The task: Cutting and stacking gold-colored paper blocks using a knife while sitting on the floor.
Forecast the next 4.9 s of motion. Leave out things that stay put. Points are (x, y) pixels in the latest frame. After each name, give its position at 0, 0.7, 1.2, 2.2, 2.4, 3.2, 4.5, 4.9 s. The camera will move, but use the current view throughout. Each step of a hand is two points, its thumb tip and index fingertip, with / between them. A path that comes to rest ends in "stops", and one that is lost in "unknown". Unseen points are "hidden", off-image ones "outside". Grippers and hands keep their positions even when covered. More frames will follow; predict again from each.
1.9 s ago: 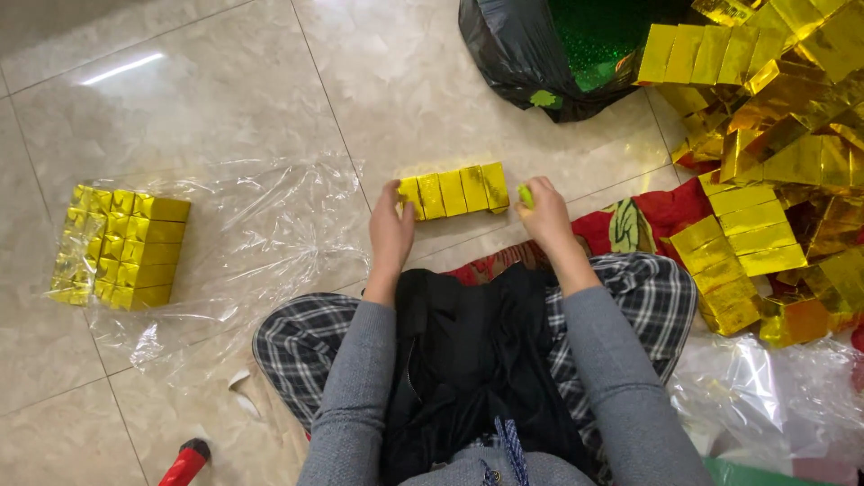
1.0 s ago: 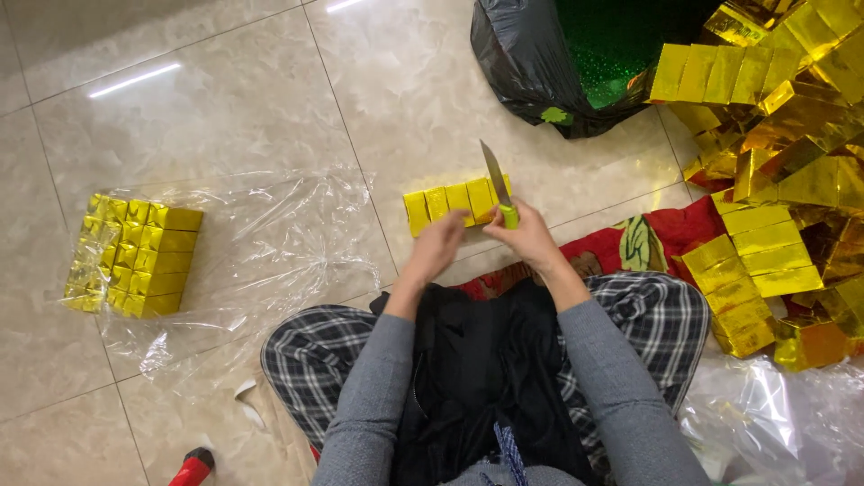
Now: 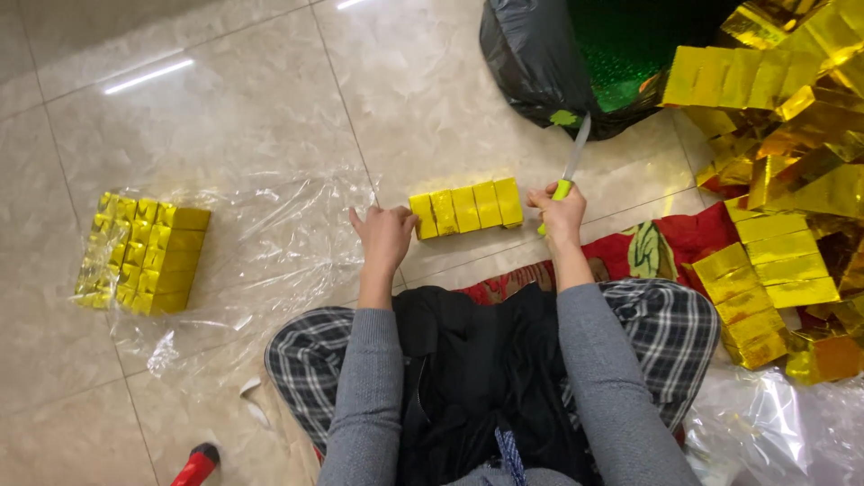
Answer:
knife with lime-green handle: (567, 175) (540, 175) (455, 254) (460, 244) (550, 194) (509, 219) (482, 217) (482, 216)
strip of gold paper blocks: (466, 208) (465, 207) (485, 212) (483, 207) (482, 207) (445, 225) (454, 197) (453, 196)
left hand: (418, 217)/(413, 217) (417, 223)/(413, 224) (432, 227)/(426, 234) (416, 229)/(416, 225) (434, 226)/(424, 220) (429, 218)/(394, 186) (458, 247)/(441, 228) (453, 248)/(443, 226)
right hand: (528, 192)/(547, 187) (520, 196)/(531, 193) (452, 273)/(455, 248) (460, 261)/(468, 240) (542, 212)/(551, 198) (494, 229)/(493, 230) (464, 241)/(475, 239) (465, 243)/(475, 238)

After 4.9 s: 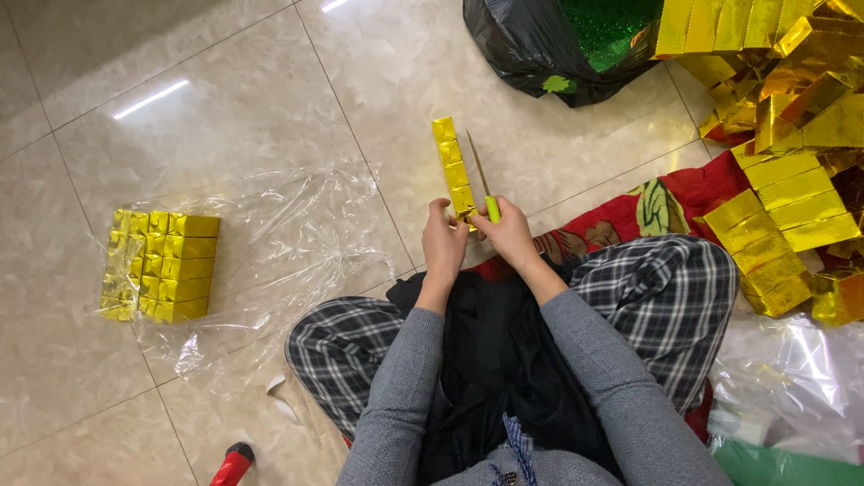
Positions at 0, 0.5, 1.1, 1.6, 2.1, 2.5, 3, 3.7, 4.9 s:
right hand: (472, 218)/(481, 212) (474, 218)/(480, 212) (475, 215)/(487, 214) (469, 224)/(483, 213) (471, 225)/(482, 186) (482, 219)/(491, 191) (471, 221)/(486, 189) (470, 216)/(484, 186) (473, 217)/(492, 186)

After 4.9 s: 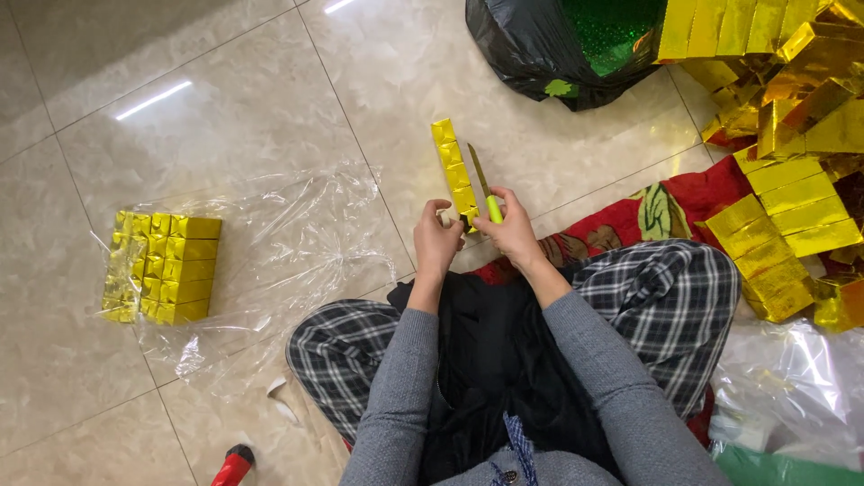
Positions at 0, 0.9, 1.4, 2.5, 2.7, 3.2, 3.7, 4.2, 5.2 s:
strip of gold paper blocks: (455, 173) (458, 176) (459, 176) (453, 178) (452, 178) (453, 178) (449, 182) (440, 184) (433, 204)
small white tape roll: (445, 219) (443, 219) (443, 220) (442, 221) (442, 221) (443, 222) (438, 226) (434, 224) (373, 194)
left hand: (456, 225)/(450, 208) (457, 222)/(449, 207) (460, 224)/(449, 209) (459, 227)/(449, 212) (458, 226)/(449, 210) (460, 226)/(451, 210) (459, 227)/(447, 215) (452, 224)/(442, 215) (392, 190)/(368, 184)
right hand: (474, 218)/(492, 188) (476, 221)/(484, 184) (477, 220)/(482, 181) (483, 216)/(490, 186) (481, 216)/(492, 180) (480, 219)/(486, 181) (476, 224)/(483, 190) (478, 227)/(482, 198) (491, 210)/(490, 217)

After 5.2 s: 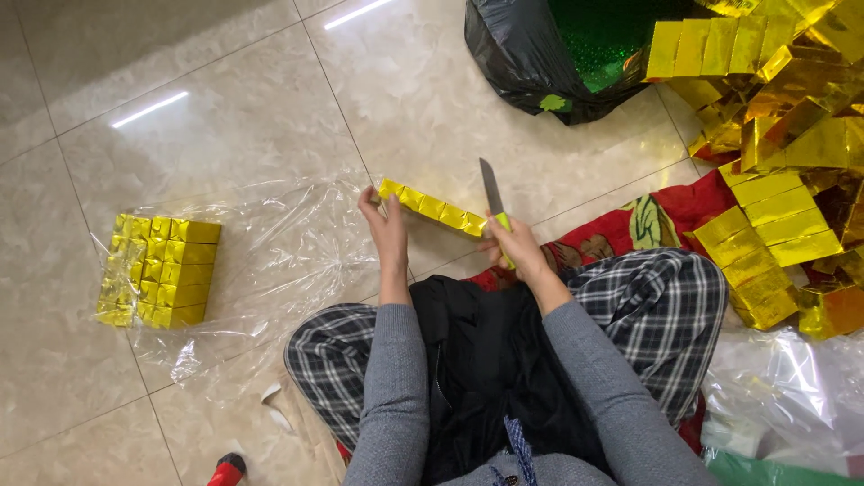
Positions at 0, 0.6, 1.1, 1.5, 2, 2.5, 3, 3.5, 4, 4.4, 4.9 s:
knife with lime-green handle: (498, 211) (528, 197) (746, 196) (672, 173) (606, 163) (594, 161) (575, 164) (490, 210) (490, 231) stops
strip of gold paper blocks: (433, 209) (448, 197) (740, 95) hidden hidden hidden hidden hidden hidden hidden hidden
strip of gold paper blocks: (154, 270) (154, 270) (154, 270) (154, 270) (154, 270) (141, 268) (304, 214) (432, 184) (445, 184) stops
strip of gold paper blocks: (184, 273) (184, 273) (184, 273) (184, 273) (184, 273) (172, 261) (326, 211) (452, 181) (464, 173) stops
small white tape roll: (375, 198) (375, 205) (383, 197) hidden hidden hidden hidden hidden (433, 209) stops
left hand: (394, 194)/(370, 188) (393, 197)/(370, 197) (397, 193)/(380, 191) (312, 212)/(309, 206) (196, 293)/(162, 290) (191, 285)/(154, 271) (316, 234)/(282, 218) (446, 195)/(407, 189) (460, 198)/(436, 201) (453, 200)/(436, 204) (460, 202)/(442, 204)
right hand: (490, 216)/(488, 223) (506, 208)/(514, 200) (722, 180)/(730, 183) (647, 162)/(652, 172) (580, 169)/(587, 171) (572, 169)/(575, 172) (558, 179)/(558, 177) (492, 230)/(491, 218) (489, 242)/(492, 225) (487, 252)/(492, 239) (495, 252)/(501, 244)

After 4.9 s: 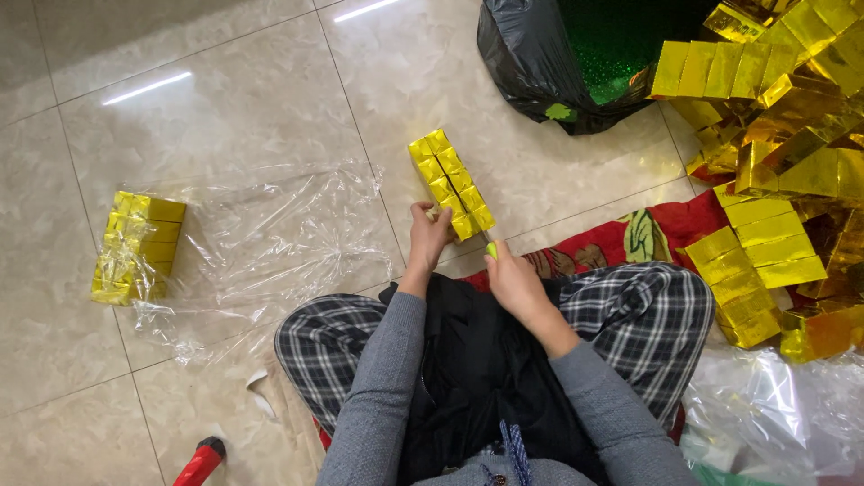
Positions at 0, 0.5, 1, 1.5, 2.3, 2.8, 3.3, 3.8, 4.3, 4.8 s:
knife with lime-green handle: (487, 240) (483, 242) (477, 239) (480, 238) (464, 222) (443, 180) (442, 176) (440, 173) (472, 211) (530, 196)
strip of gold paper blocks: (443, 190) (442, 189) (443, 192) (427, 200) (427, 213) (428, 213) (427, 214) (426, 215) (420, 220) (469, 216)
strip of gold paper blocks: (462, 181) (460, 180) (462, 182) (463, 183) (491, 148) stops
left hand: (456, 205)/(438, 205) (464, 214)/(438, 206) (463, 217)/(438, 209) (437, 157)/(404, 137) (427, 176)/(403, 145) (433, 175)/(411, 143) (435, 174)/(412, 144) (438, 174)/(421, 143) (423, 187)/(413, 159) (484, 210)/(491, 189)
right hand: (486, 257)/(493, 250) (485, 260)/(490, 250) (480, 258)/(487, 259) (479, 249)/(487, 254) (460, 235)/(466, 234) (447, 200)/(453, 196) (446, 195)/(453, 193) (445, 191)/(450, 187) (469, 226)/(476, 222) (513, 212)/(535, 194)

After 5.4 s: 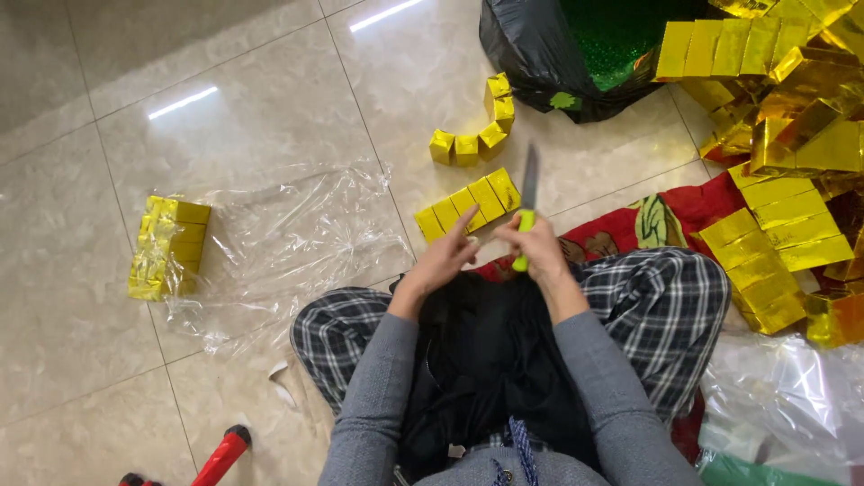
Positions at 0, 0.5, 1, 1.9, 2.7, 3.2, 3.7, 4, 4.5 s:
knife with lime-green handle: (527, 208) (549, 164) (545, 176) (472, 239) (565, 164) (690, 178) (726, 172) (690, 165) (650, 164)
strip of gold paper blocks: (467, 207) (468, 208) (477, 205) (501, 188) (500, 191) (606, 145) outside hidden hidden
strip of gold paper blocks: (491, 139) (491, 139) (491, 139) (491, 139) (491, 139) (491, 139) (491, 139) (492, 141) (528, 130)
left hand: (477, 249)/(480, 207) (431, 229)/(418, 231) (442, 224)/(429, 229) (454, 223)/(457, 223) (461, 207)/(448, 206) (441, 197)/(422, 193) (439, 170)/(406, 134) (447, 164)/(439, 112) (541, 142)/(526, 92)
right hand: (494, 232)/(512, 224) (520, 179)/(534, 176) (533, 186)/(543, 181) (473, 254)/(483, 254) (545, 176)/(552, 176) (658, 163)/(656, 170) (697, 160)/(686, 173) (662, 159)/(654, 173) (623, 161)/(615, 177)

